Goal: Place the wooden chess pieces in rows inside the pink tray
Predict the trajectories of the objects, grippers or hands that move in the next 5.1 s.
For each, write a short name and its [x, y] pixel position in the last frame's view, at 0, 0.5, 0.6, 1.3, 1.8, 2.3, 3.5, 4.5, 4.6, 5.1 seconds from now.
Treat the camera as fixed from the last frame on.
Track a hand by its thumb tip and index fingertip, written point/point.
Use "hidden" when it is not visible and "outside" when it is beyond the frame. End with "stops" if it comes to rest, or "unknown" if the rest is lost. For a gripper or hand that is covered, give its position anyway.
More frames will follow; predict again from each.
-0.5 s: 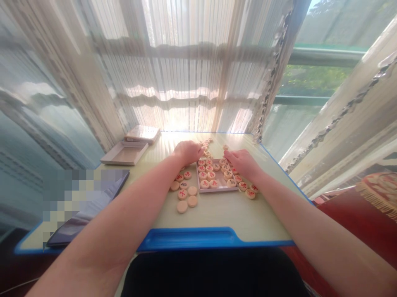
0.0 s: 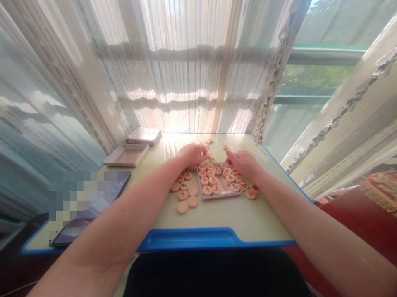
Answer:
round wooden chess piece with dark character: hidden hidden hidden [208, 158] [208, 157] [208, 158] [222, 156] [225, 152] stops
left hand: [209, 157]/[205, 157] [205, 156]/[209, 155] [207, 157]/[209, 154] [209, 161]/[208, 156] [208, 162]/[209, 156] [207, 162]/[207, 157] [224, 159]/[220, 158] [229, 157]/[225, 151] [228, 156]/[225, 152] [225, 159]/[223, 154]
right hand: [227, 151]/[228, 166] [227, 151]/[229, 166] [227, 152]/[229, 167] [227, 154]/[229, 167] [227, 154]/[227, 165] [226, 154]/[228, 166] [226, 159]/[222, 157] [231, 153]/[229, 144] [231, 152]/[229, 144] [225, 157]/[223, 151]

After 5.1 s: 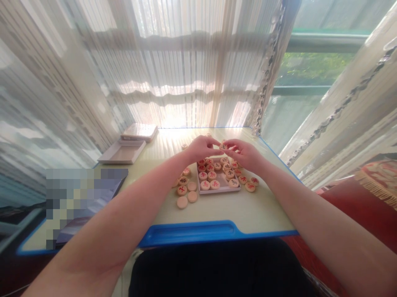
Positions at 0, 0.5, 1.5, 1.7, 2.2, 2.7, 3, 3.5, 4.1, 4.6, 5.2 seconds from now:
round wooden chess piece with dark character: [223, 148] [219, 164] stops
left hand: [224, 153]/[222, 148] [200, 141]/[204, 140] [203, 146]/[207, 147] [203, 145]/[207, 146] [203, 145]/[207, 146] [210, 148]/[213, 150] [209, 147]/[212, 149] [210, 148]/[213, 150] [208, 146]/[210, 150] [208, 146]/[210, 150] [194, 143]/[201, 140]
right hand: [224, 150]/[222, 145] [218, 168]/[217, 165] [219, 168]/[214, 160] [220, 168]/[214, 160] [219, 165]/[216, 159] [221, 166]/[214, 158] [220, 166]/[214, 159] [220, 166]/[215, 158] [219, 164]/[214, 159] [225, 159]/[220, 157] [237, 147]/[234, 146]

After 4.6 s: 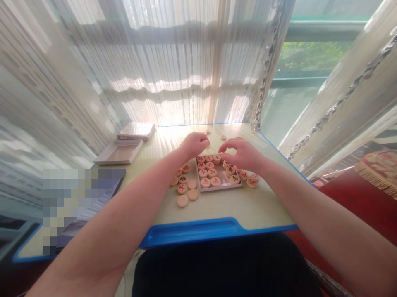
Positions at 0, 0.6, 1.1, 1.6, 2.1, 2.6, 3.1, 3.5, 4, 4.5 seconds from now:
left hand: [206, 143]/[208, 147] [192, 141]/[199, 137] [189, 138]/[194, 130] unknown
right hand: [224, 155]/[219, 154] [236, 142]/[232, 142] [237, 144]/[234, 144] [235, 146]/[233, 144] [235, 146]/[234, 144] [235, 146]/[234, 144] [236, 143]/[232, 144] [210, 172]/[205, 171] [173, 204]/[177, 199] [180, 200]/[181, 200]

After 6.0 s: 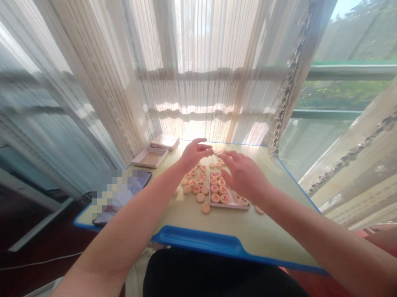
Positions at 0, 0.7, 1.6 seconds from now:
round wooden chess piece with black character: [210, 149] [226, 168] [230, 173]
left hand: [211, 153]/[207, 142] [224, 169]/[227, 158] [228, 165]/[229, 162]
right hand: [222, 169]/[217, 158] [232, 176]/[229, 165] [230, 178]/[232, 174]

